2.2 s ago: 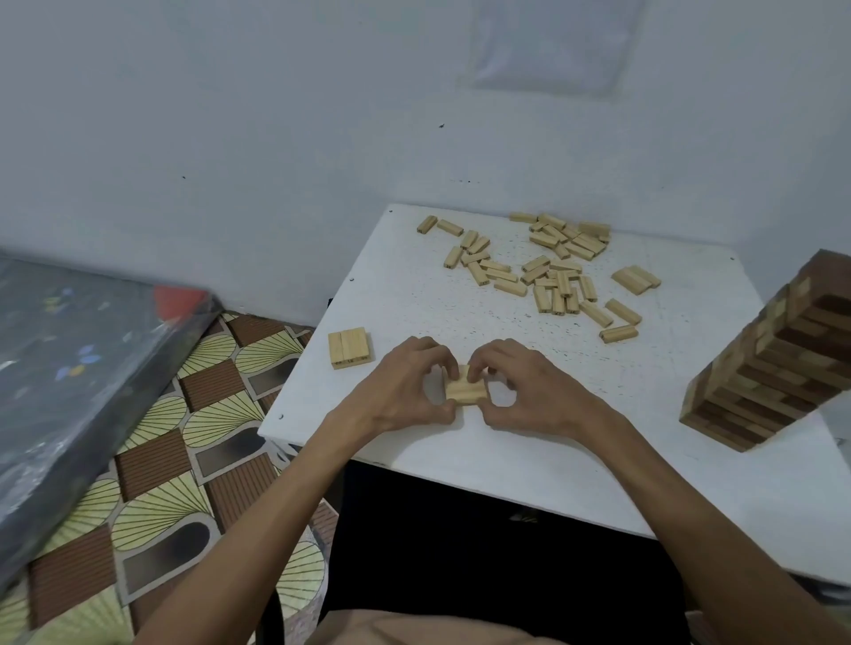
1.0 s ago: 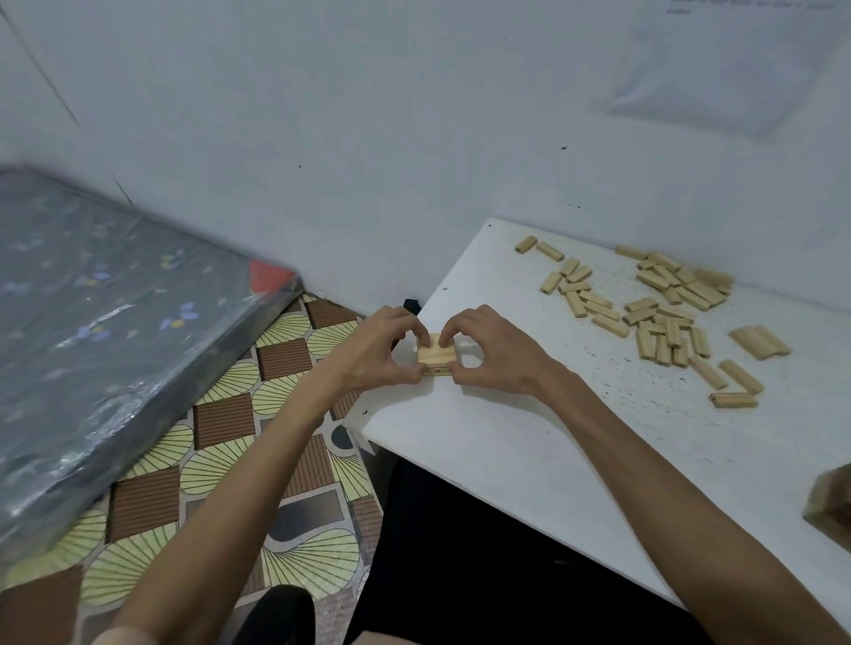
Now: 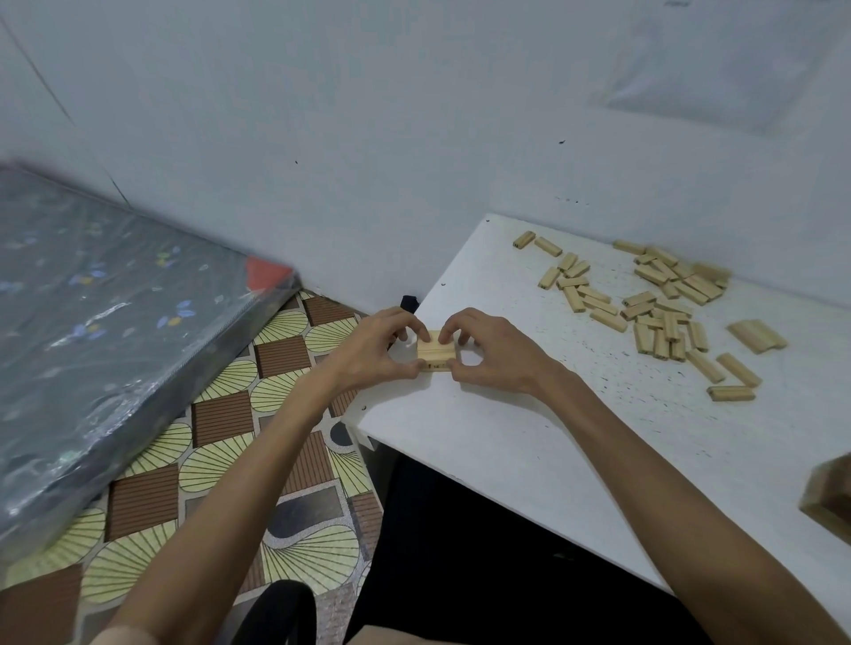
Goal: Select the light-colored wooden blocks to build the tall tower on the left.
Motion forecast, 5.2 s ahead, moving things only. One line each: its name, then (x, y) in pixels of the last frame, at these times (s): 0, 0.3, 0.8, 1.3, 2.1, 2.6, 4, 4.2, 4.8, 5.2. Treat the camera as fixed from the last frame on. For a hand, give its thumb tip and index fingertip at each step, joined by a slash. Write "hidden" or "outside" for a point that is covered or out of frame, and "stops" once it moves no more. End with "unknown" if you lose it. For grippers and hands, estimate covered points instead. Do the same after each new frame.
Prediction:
set of three light wooden blocks: (601, 307) (601, 307) (601, 307) (601, 307) (601, 307) (601, 307) (590, 419) stops
left hand: (423, 368)/(427, 342) (425, 367)/(426, 329) (427, 371)/(421, 319) (428, 371)/(419, 312) (453, 340)/(451, 312) (539, 330)/(543, 304) (557, 410)/(566, 395) (568, 412)/(580, 400) (579, 434)/(580, 408) (585, 433)/(586, 402)
right hand: (452, 367)/(445, 344) (452, 366)/(444, 332) (451, 366)/(443, 328) (452, 366)/(444, 330) (473, 350)/(470, 322) (582, 346)/(580, 319) (608, 445)/(593, 414) (603, 444)/(597, 398) (583, 448)/(608, 400) (589, 444)/(600, 402)

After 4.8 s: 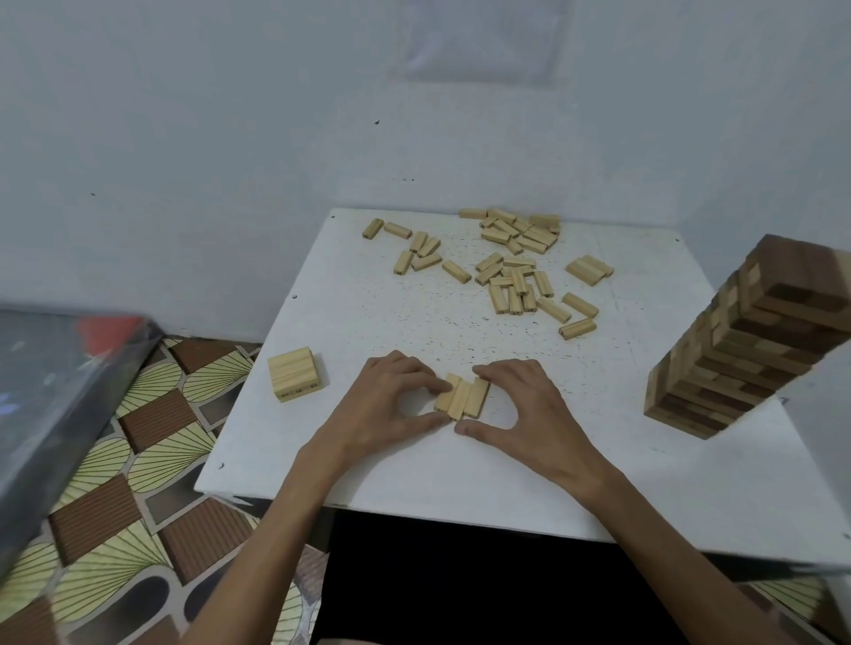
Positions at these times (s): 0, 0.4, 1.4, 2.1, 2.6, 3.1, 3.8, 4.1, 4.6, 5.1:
set of three light wooden blocks: (461, 396) (461, 396) (441, 390) (307, 368) (287, 364) stops
left hand: (451, 414)/(451, 387) (457, 411)/(454, 379) (439, 412)/(437, 378) (309, 389)/(284, 327) (289, 388)/(258, 330) (289, 385)/(257, 328) (292, 396)/(256, 329) stops
right hand: (460, 426)/(475, 370) (465, 420)/(467, 374) (454, 413)/(448, 380) (325, 387)/(312, 346) (308, 380)/(290, 343) (306, 380)/(289, 339) (304, 388)/(290, 326) stops

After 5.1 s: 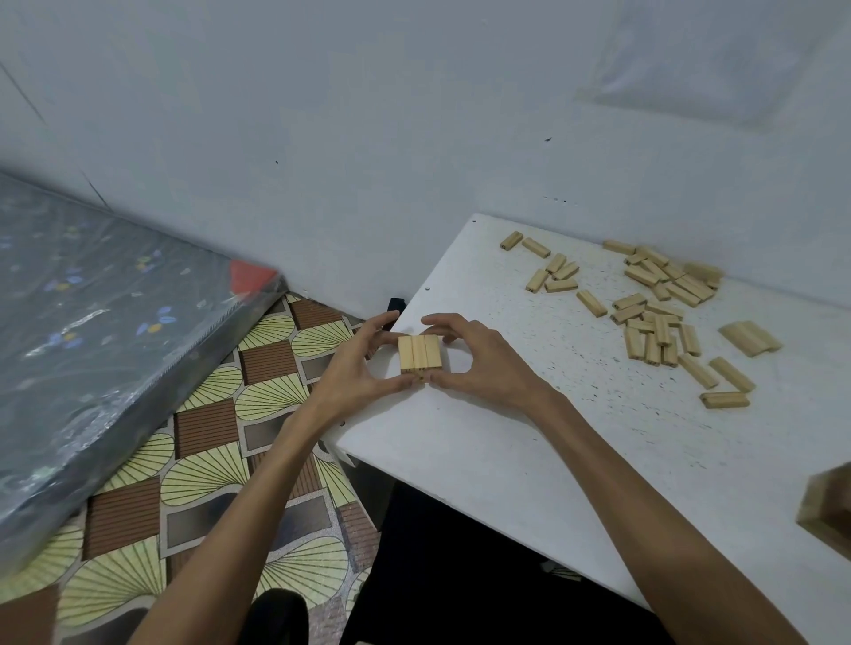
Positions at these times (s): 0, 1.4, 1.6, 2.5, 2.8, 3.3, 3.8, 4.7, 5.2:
set of three light wooden blocks: hidden hidden hidden (640, 356) (643, 355) (621, 404) (586, 429) stops
left hand: (415, 380)/(397, 315) (571, 339)/(579, 319) (607, 356)/(616, 336) (650, 367)/(640, 359) (635, 363)/(635, 348) (599, 411)/(602, 399) (566, 443)/(571, 424) (570, 449)/(573, 401) (568, 441)/(576, 412)
right hand: (428, 379)/(426, 321) (617, 365)/(619, 338) (676, 391)/(674, 360) (721, 392)/(721, 376) (709, 379)/(711, 369) (656, 430)/(654, 414) (611, 464)/(603, 428) (597, 460)/(595, 418) (593, 456)/(596, 417)

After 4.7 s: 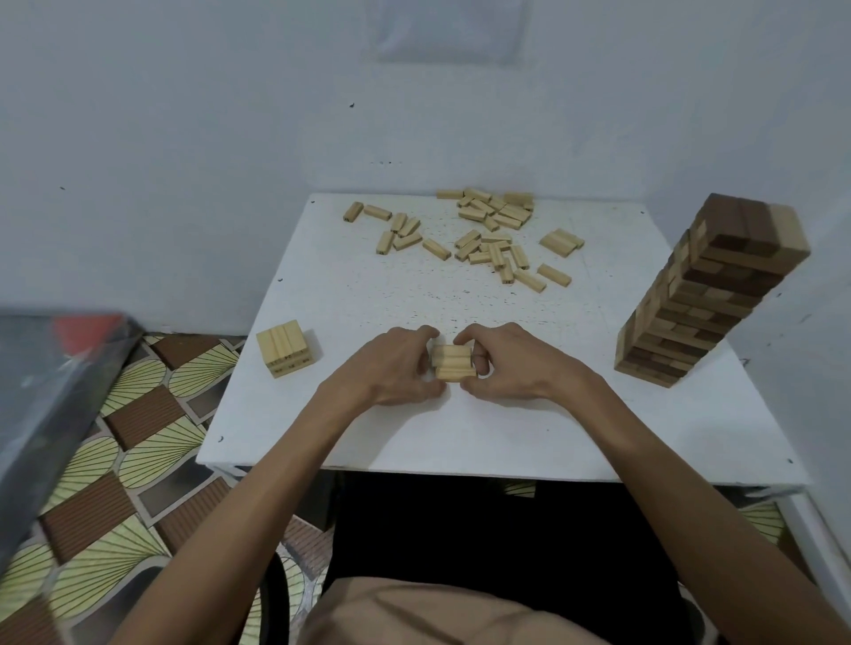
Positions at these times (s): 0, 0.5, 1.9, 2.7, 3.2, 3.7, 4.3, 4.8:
set of three light wooden blocks: (453, 363) (455, 362) (371, 337) (274, 337) (278, 337) stops
left hand: (443, 379)/(438, 338) (441, 373)/(443, 346) (365, 363)/(359, 337) (268, 357)/(262, 336) (270, 358)/(266, 340) (270, 360)/(266, 342) (277, 368)/(256, 320) (273, 370)/(252, 320)
right hand: (466, 379)/(457, 345) (463, 378)/(460, 345) (394, 360)/(383, 331) (301, 352)/(284, 327) (303, 352)/(289, 328) (303, 352)/(290, 329) (299, 354)/(276, 303) (301, 357)/(275, 308)

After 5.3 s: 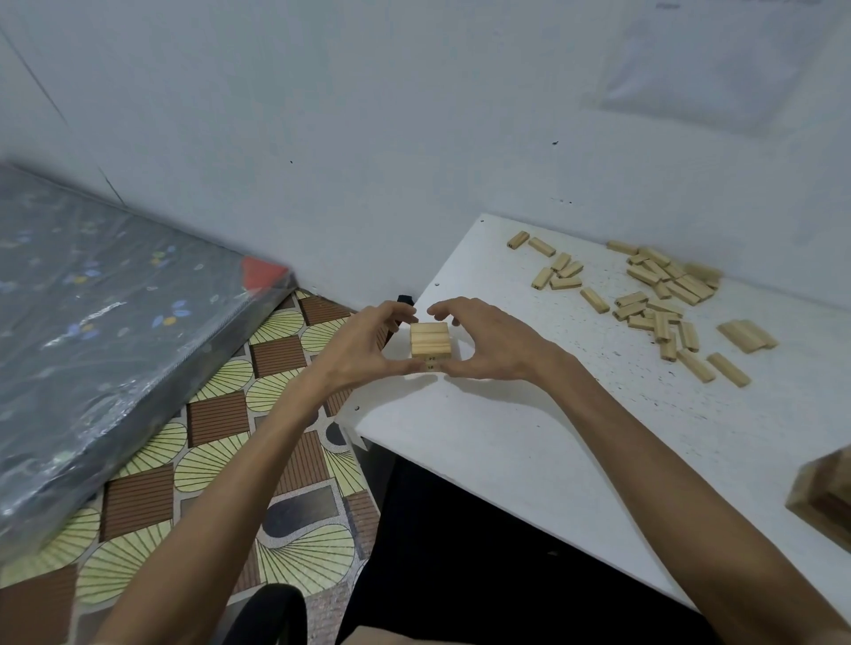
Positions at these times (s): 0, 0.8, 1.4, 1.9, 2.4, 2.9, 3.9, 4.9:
set of three light wooden blocks: hidden hidden hidden hidden hidden (667, 339) (584, 394) (589, 400)
left hand: (428, 367)/(415, 311) (457, 334)/(451, 305) (494, 346)/(490, 315) (600, 347)/(606, 319) (658, 334)/(670, 312) (652, 340)/(651, 322) (566, 407)/(566, 388) (555, 401)/(574, 387)
right hand: (434, 363)/(433, 308) (485, 347)/(480, 311) (531, 366)/(527, 331) (644, 371)/(650, 339) (670, 356)/(692, 354) (692, 354)/(697, 342) (617, 411)/(618, 391) (605, 413)/(622, 380)

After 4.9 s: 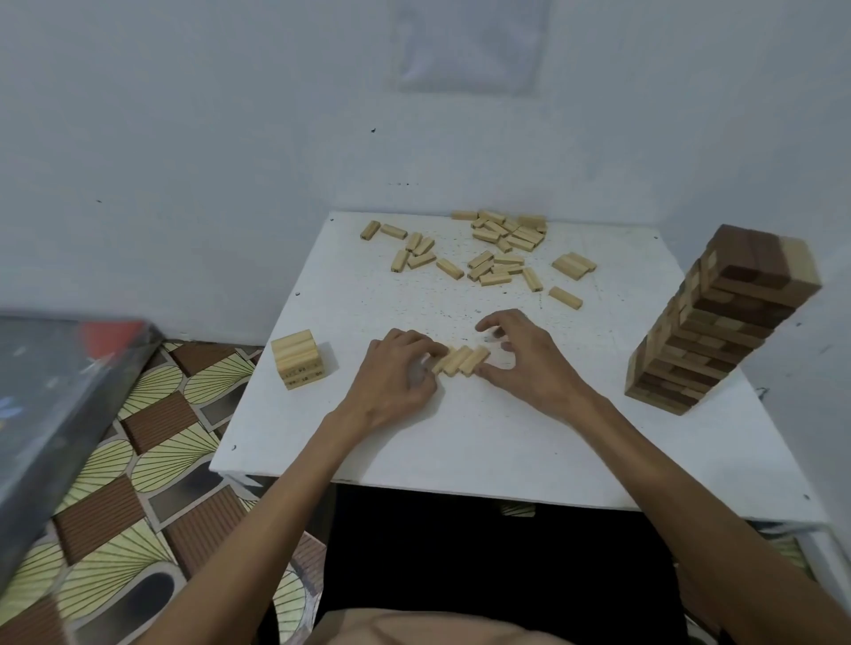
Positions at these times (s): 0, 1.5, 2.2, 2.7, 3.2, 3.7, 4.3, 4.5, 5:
set of three light wooden blocks: (460, 360) (463, 365) (406, 339) (310, 335) (289, 342) stops
left hand: (431, 371)/(446, 353) (462, 381)/(459, 362) (406, 355)/(401, 338) (311, 357)/(295, 314) (289, 363)/(269, 315) (289, 362)/(267, 317) (291, 363)/(270, 318) stops
right hand: (476, 368)/(481, 333) (471, 381)/(468, 356) (417, 353)/(413, 328) (327, 352)/(312, 313) (304, 358)/(286, 318) stops

